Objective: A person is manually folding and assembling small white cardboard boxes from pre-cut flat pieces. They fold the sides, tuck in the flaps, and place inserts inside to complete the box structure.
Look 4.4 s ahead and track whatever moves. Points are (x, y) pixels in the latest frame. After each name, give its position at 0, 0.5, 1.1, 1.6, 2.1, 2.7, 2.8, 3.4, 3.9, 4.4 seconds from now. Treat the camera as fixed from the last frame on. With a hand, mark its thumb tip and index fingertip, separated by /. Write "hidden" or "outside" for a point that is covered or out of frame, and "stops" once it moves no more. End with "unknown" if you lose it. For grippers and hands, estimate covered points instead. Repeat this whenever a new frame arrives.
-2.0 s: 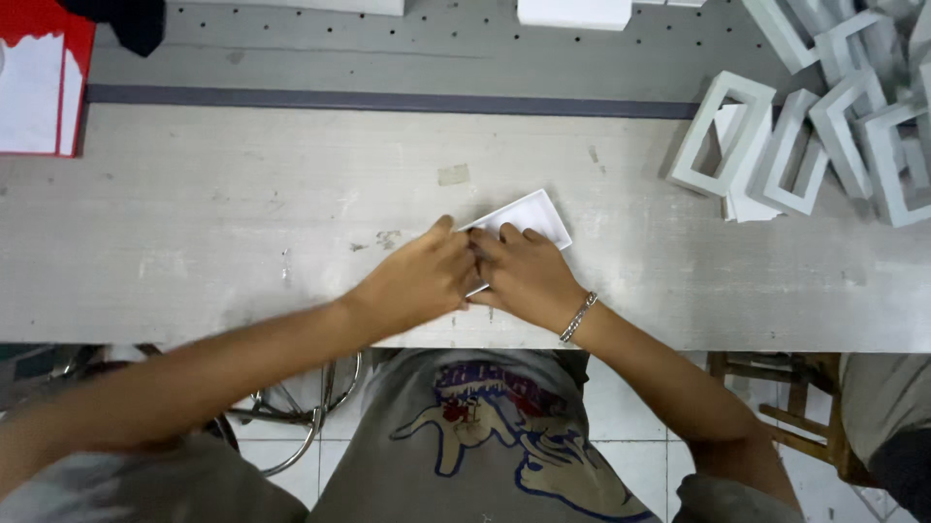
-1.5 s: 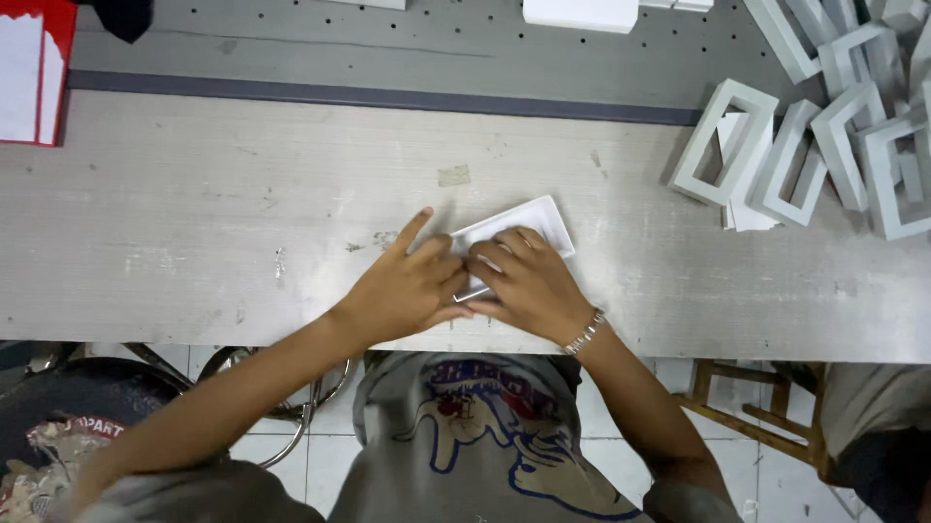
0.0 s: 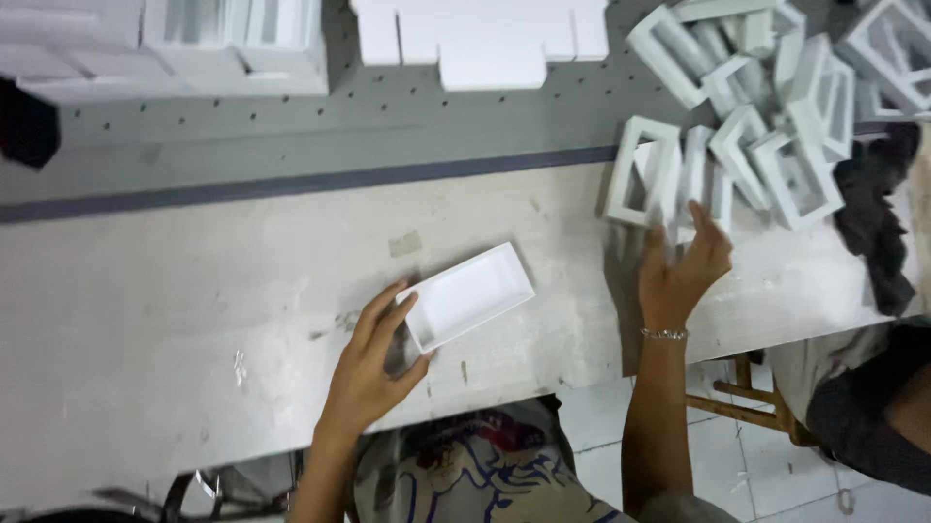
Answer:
white rectangular card insert: (666, 186) (663, 193) (606, 267) (474, 304) (471, 307) (465, 308) (461, 309) (457, 296) stops
left hand: (428, 354)/(416, 295) (429, 353)/(416, 298) (411, 359)/(402, 294) (415, 362)/(402, 289) (417, 363)/(412, 292) (417, 362)/(419, 305) (419, 359)/(427, 326) (480, 364)/(469, 319) (497, 366)/(486, 321) (493, 369)/(485, 320)
right hand: (646, 231)/(679, 202) (679, 248)/(680, 218) (645, 262)/(670, 225) (495, 284)/(491, 279) (482, 281)/(481, 278) (479, 287)/(485, 271) (478, 287)/(487, 268) (487, 280)/(491, 248) (501, 337)/(501, 322) (502, 336)/(501, 304)

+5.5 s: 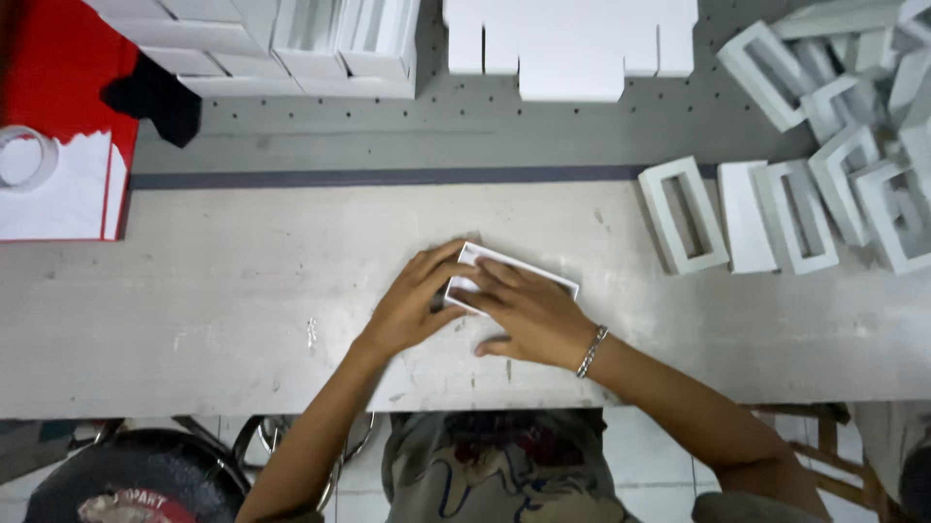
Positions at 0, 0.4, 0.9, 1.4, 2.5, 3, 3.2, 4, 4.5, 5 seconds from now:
white cardboard box tray: (511, 288) (508, 289) (504, 281) (499, 277) (505, 283) (496, 265) (499, 272) (515, 268) stops
white rectangular card insert: (511, 289) (508, 290) (501, 286) (499, 279) (505, 286) (496, 271) (499, 275) (514, 262) (515, 269) (516, 273)
pale gray foam frame insert: (682, 215) (682, 215) (682, 215) (682, 215) (682, 215) (682, 215) (681, 212) (518, 257) (518, 265) (518, 267)
left hand: (472, 315)/(480, 271) (475, 320)/(465, 265) (478, 323)/(454, 305) (495, 325)/(469, 303) (496, 324)/(455, 306) (470, 296)/(469, 255) (471, 304)/(474, 251) (485, 307)/(471, 228) (472, 292)/(478, 240) (473, 286)/(479, 251)
right hand: (479, 356)/(458, 295) (471, 362)/(453, 302) (511, 328)/(534, 305) (511, 318)/(532, 304) (527, 321)/(545, 304) (554, 281)/(560, 241) (656, 209)/(693, 202) (528, 297)/(528, 248) (559, 290)/(550, 246) (554, 289)/(548, 252)

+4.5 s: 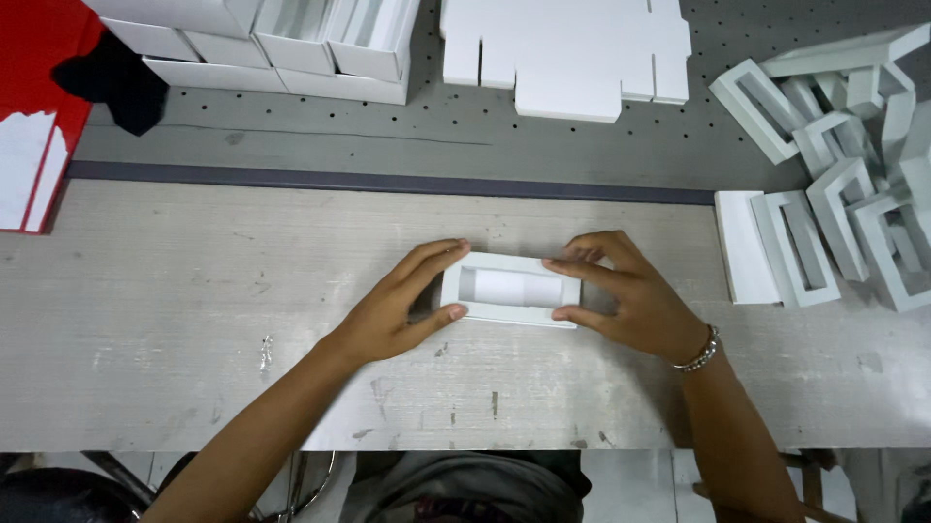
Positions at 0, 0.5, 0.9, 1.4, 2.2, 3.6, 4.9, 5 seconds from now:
white cardboard box tray: (511, 291) (510, 292) (512, 289) (513, 286) (506, 240) outside outside outside
white rectangular card insert: (511, 288) (510, 292) (515, 291) (514, 288) (507, 244) hidden hidden hidden
pale gray foam frame insert: (511, 286) (510, 290) (512, 287) (513, 285) (507, 236) outside stops
flat white die-cut box blank: (566, 39) (566, 39) (566, 39) (566, 39) (566, 39) (566, 39) (546, 194) (525, 207)
left hand: (461, 310)/(472, 252) (463, 304)/(471, 265) (462, 296)/(470, 279) (459, 290)/(471, 284) (473, 280)/(469, 258) (381, 233)/(345, 257) (474, 281)/(476, 222) (463, 287)/(482, 252)
right hand: (556, 314)/(549, 264) (550, 314)/(545, 272) (546, 313)/(544, 288) (540, 300)/(541, 283) (549, 279)/(539, 258) outside (492, 292)/(490, 274) (485, 334)/(474, 303)

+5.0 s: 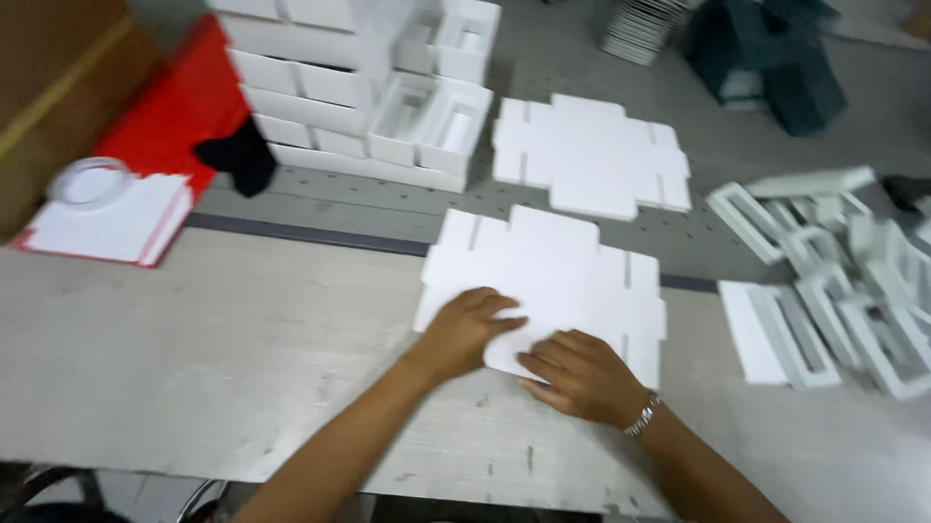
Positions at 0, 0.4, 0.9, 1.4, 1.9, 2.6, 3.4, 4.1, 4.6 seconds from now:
flat white die-cut box blank: (544, 295) (533, 294) (542, 313) (536, 317) (535, 316) (544, 310) stops
left hand: (505, 348)/(524, 318) (494, 343)/(513, 327) (481, 349)/(508, 333) (480, 358)/(494, 335) (498, 332)/(479, 335) (556, 425)/(541, 320) (494, 328)/(500, 312) (507, 370)/(504, 368) (505, 351)/(520, 338)
right hand: (528, 387)/(520, 358) (597, 347)/(567, 330) (600, 369)/(582, 352) (596, 377)/(584, 353) (575, 343)/(594, 343) (541, 381)/(538, 320) (588, 344)/(593, 327) (578, 380)/(573, 382) (570, 360)/(569, 347)

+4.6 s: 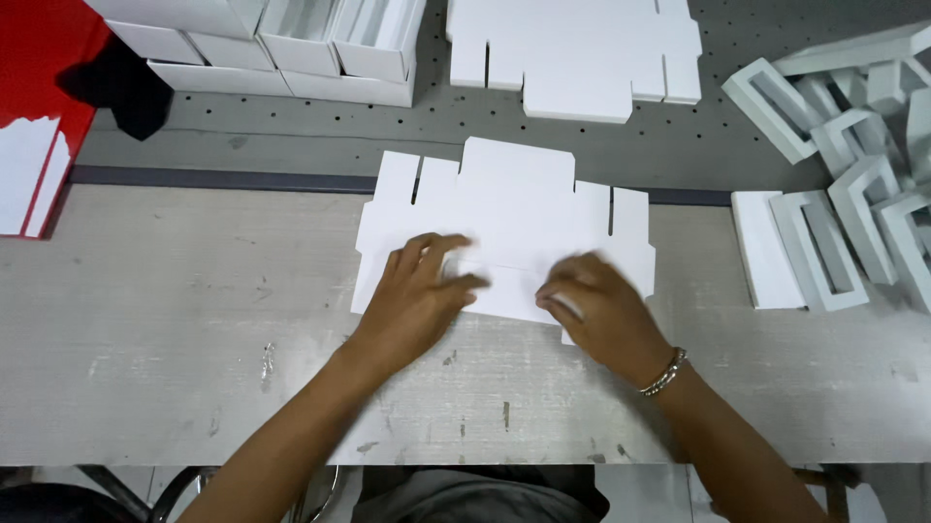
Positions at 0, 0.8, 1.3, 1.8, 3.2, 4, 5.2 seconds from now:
flat white die-cut box blank: (508, 244) (508, 244) (505, 262) (508, 266) (507, 268) (523, 356) (497, 297)
left hand: (467, 302)/(484, 284) (495, 365)/(488, 273) (486, 332)/(492, 302) (474, 290)/(486, 279) (543, 362)/(526, 240) (471, 416)/(504, 417) (437, 350)/(477, 331)
right hand: (545, 304)/(545, 287) (528, 344)/(510, 282) (536, 327)/(529, 295) (538, 290)/(537, 286) (493, 320)/(513, 220) (608, 286)/(603, 261) (572, 364)/(540, 331)

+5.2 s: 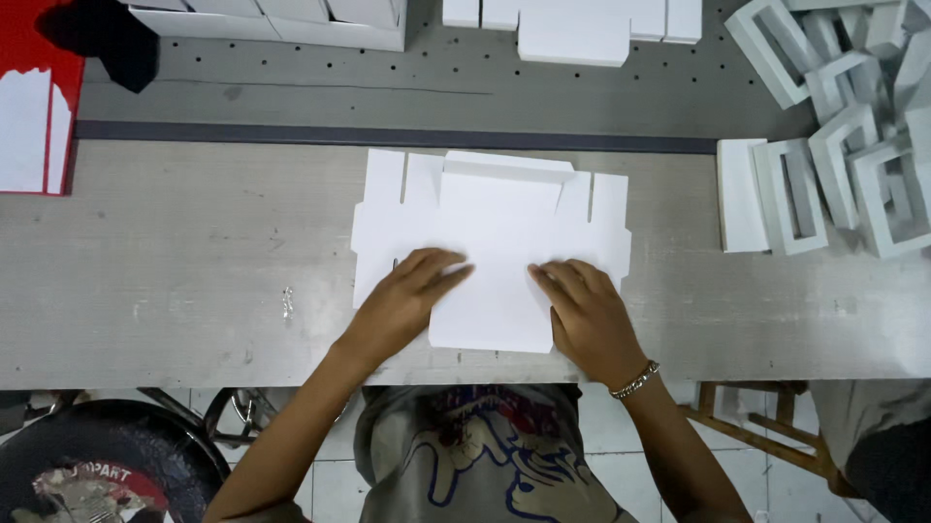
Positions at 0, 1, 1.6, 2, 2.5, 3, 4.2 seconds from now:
flat white die-cut box blank: (492, 244) (492, 228) (491, 238) (492, 239) (491, 228) (493, 225) (489, 218)
left hand: (438, 292)/(473, 276) (503, 340)/(497, 234) (450, 330)/(472, 305) (457, 297)/(469, 271) (492, 366)/(488, 277) (498, 371)/(501, 283) (466, 234)/(479, 198)
right hand: (558, 303)/(530, 274) (476, 308)/(498, 233) (541, 336)/(523, 307) (532, 292)/(522, 266) (511, 334)/(519, 279) (497, 355)/(507, 282) (509, 229)/(508, 189)

